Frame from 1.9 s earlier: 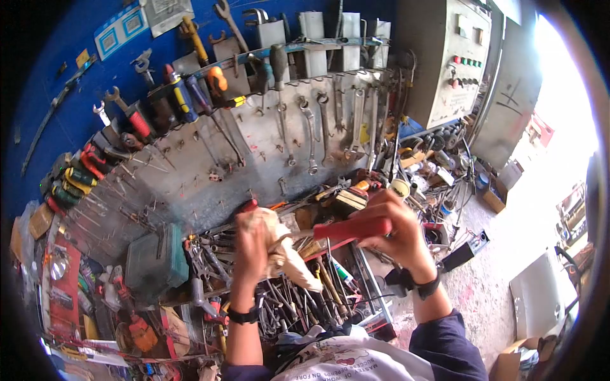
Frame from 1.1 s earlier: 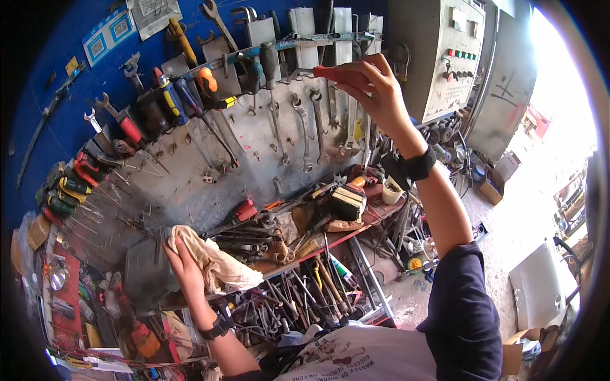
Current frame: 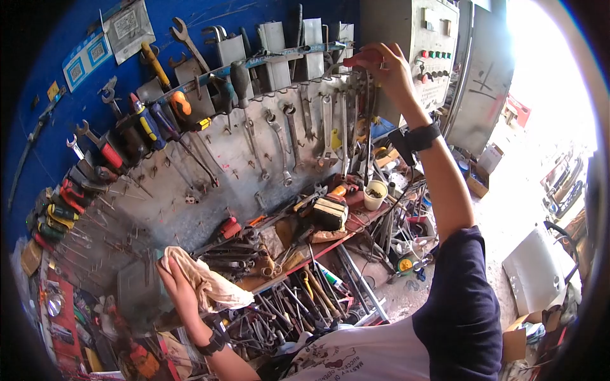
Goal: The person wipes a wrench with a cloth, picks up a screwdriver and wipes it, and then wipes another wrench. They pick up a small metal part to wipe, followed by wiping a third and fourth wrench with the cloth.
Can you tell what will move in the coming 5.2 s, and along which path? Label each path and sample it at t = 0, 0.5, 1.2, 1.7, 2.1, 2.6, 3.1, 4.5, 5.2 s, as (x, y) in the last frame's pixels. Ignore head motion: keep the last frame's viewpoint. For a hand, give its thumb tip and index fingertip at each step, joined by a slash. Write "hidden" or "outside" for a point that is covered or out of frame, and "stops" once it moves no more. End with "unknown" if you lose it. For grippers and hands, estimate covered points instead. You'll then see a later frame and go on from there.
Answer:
cream wiping cloth: (208, 282) (202, 285) (156, 296) (128, 296) (105, 250) (103, 223) (54, 250) (77, 320) (84, 322)
red-handled forked pry tool: (357, 61) (351, 53) (208, 68) (108, 177) (130, 208) (166, 210) (91, 176) (75, 188) (70, 196)
gray screwdriver with yellow trim: (96, 188) (96, 188) (96, 188) (96, 188) (96, 188) (98, 189) (37, 217) (62, 295) (68, 298)
left hand: (169, 260)/(165, 255) (167, 265)/(166, 261) (127, 280)/(129, 275) (114, 275)/(115, 281) (99, 227)/(97, 223) (88, 183)/(86, 192) (27, 222)/(29, 224) (52, 302)/(54, 300) (58, 303)/(60, 305)
right hand: (365, 63)/(367, 49) (358, 47)/(361, 37) (202, 57)/(203, 32) (92, 182)/(83, 168) (110, 214)/(106, 201) (146, 216)/(144, 203) (86, 184)/(76, 170) (63, 196)/(61, 182) (60, 200)/(61, 194)

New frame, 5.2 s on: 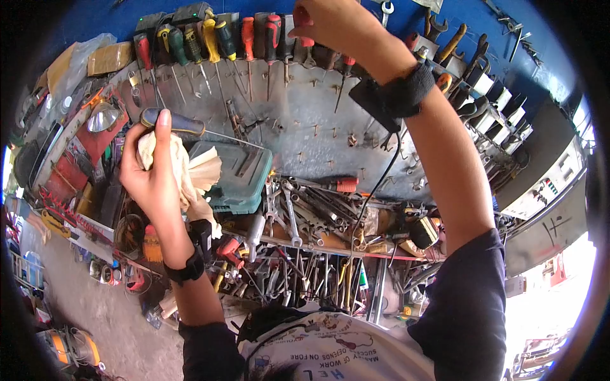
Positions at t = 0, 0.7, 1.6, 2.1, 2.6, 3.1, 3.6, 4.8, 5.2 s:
cream wiping cloth: (188, 171) (187, 176) (235, 243) (454, 230) (445, 237) (419, 245) (420, 252) (427, 301) (432, 295)
red-handled forked pry tool: (305, 34) (319, 57) (323, 56) stops
gray screwdriver with yellow trim: (179, 124) (182, 125) (228, 190) (453, 212) (521, 146) (519, 120) (486, 128) stops
left hand: (163, 116)/(158, 121) (166, 118)/(160, 121) (220, 192)/(213, 186) (471, 230)/(468, 210) (456, 211)/(453, 202) (426, 209)/(419, 206) (428, 216)/(420, 216) (330, 204)/(323, 218) (310, 202)/(314, 206)
right hand: (304, 24)/(308, 22) (329, 41)/(328, 26) (478, 194)/(480, 182) (455, 247)/(460, 221) (513, 144)/(510, 144) (510, 117)/(516, 121) (505, 132)/(506, 128) (433, 306)/(444, 294) (440, 299)/(446, 291)

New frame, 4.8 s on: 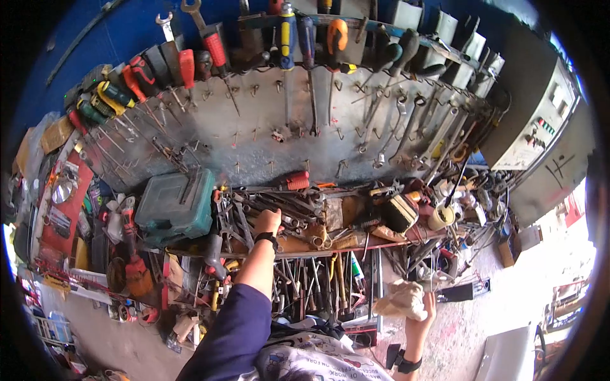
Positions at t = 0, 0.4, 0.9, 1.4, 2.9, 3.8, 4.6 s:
cream wiping cloth: (402, 301) (403, 297) (361, 228) (282, 224) (421, 186) (234, 289) (278, 285)
dark ring wrench: hidden hidden (213, 207) (160, 321) (297, 287) (197, 278) (215, 294)
left hand: (280, 208)/(277, 224) (261, 210)/(267, 212) (252, 213)/(255, 210) (276, 265)/(261, 234) (249, 299)/(243, 288) (111, 287)/(160, 295) (77, 337)/(114, 341)
right hand: (411, 306)/(422, 291) (414, 300)/(421, 289) (387, 231)/(395, 210) (370, 255)/(328, 216) (415, 230)/(434, 187) (256, 274)/(240, 250) (302, 279)/(282, 268)

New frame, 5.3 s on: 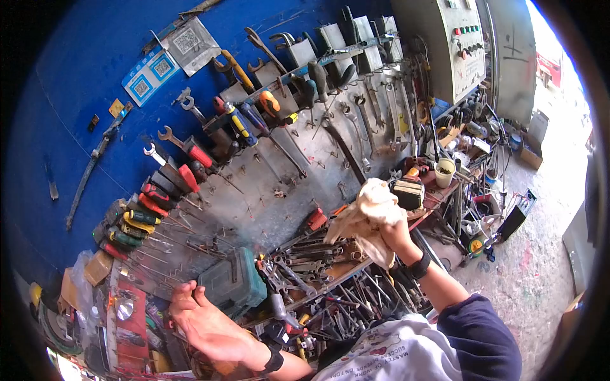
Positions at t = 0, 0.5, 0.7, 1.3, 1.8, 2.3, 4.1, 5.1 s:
cream wiping cloth: (370, 217) (348, 193) (349, 191) (350, 193) (354, 200) (394, 207) (335, 228) (303, 268)
dark ring wrench: (355, 167) (332, 153) (334, 151) (335, 153) (335, 160) (328, 153) stops
left hand: (182, 324)/(186, 300) (189, 322)/(202, 314) (189, 322)/(204, 318) (196, 319)/(210, 315) (196, 317)/(208, 314) (197, 267)/(211, 270) (287, 255)/(285, 249) (219, 303)/(199, 272)
right hand: (374, 216)/(371, 204) (355, 188)/(350, 180) (355, 185)/(351, 177) (355, 186)/(350, 179) (357, 188)/(354, 181) (405, 214)/(412, 190) (351, 231)/(349, 220) (307, 254)/(302, 238)

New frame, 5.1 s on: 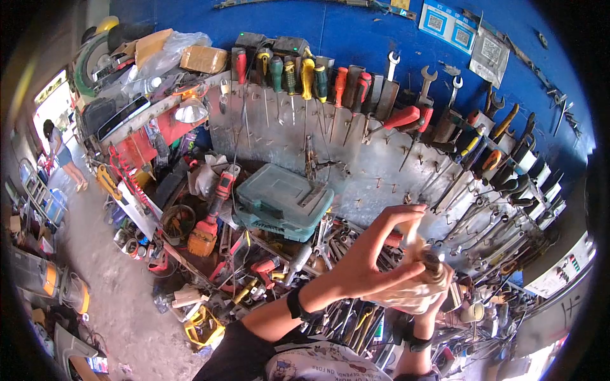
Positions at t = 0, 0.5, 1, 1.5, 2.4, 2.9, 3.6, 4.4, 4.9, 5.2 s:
cream wiping cloth: (412, 278) (348, 286) (330, 287) (357, 301) (448, 266) (496, 324) (454, 340) (427, 351) (481, 310) (490, 287)
shiny silver ring wrench: (431, 264) (340, 235) (345, 217) (389, 259) (492, 271) (499, 289) (507, 315) (483, 325) (515, 283) (520, 263)
left hand: (423, 264)/(423, 218) (307, 195)/(301, 226) (325, 222)/(310, 242) (342, 237)/(324, 260) (404, 292)/(412, 283) (425, 312)/(429, 309) (475, 288)/(478, 293) (478, 295)/(474, 301) (466, 245)/(468, 254) (456, 241)/(458, 247)
right hand: (435, 277)/(431, 260) (356, 282)/(367, 257) (348, 279)/(358, 255) (369, 295)/(383, 267) (442, 276)/(446, 266) (501, 336)/(505, 323) (461, 342)/(474, 330) (429, 352)/(446, 338) (478, 314)/(495, 304) (494, 288)/(501, 280)

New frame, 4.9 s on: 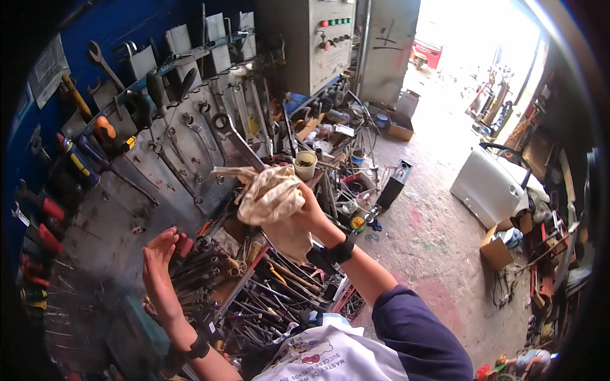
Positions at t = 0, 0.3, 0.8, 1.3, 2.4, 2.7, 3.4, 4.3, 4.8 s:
cream wiping cloth: (273, 200) (262, 163) (246, 151) (245, 164) (366, 241) (357, 260) (235, 266) (194, 283) (171, 292)
shiny silver ring wrench: (246, 152) (248, 109) (231, 105) (220, 133) (205, 140) stops
dark steel wrench: hidden hidden hidden hidden (200, 262) (194, 257) (227, 309) (188, 272) (165, 323)
left hand: (143, 251)/(167, 233) (141, 256)/(158, 242) (139, 261)/(156, 248) (133, 276)/(146, 270) (193, 272)/(194, 268) (190, 265)/(189, 259) (216, 325)/(216, 310) (132, 313)/(145, 307) (152, 334)/(158, 328)
right hand: (276, 205)/(277, 174) (267, 156)/(262, 143) (249, 144)/(244, 136) (251, 155)/(244, 154) (381, 245)/(382, 234) (372, 264)/(372, 252) (264, 264)/(257, 242) (215, 302)/(195, 270) (213, 281)/(184, 284)

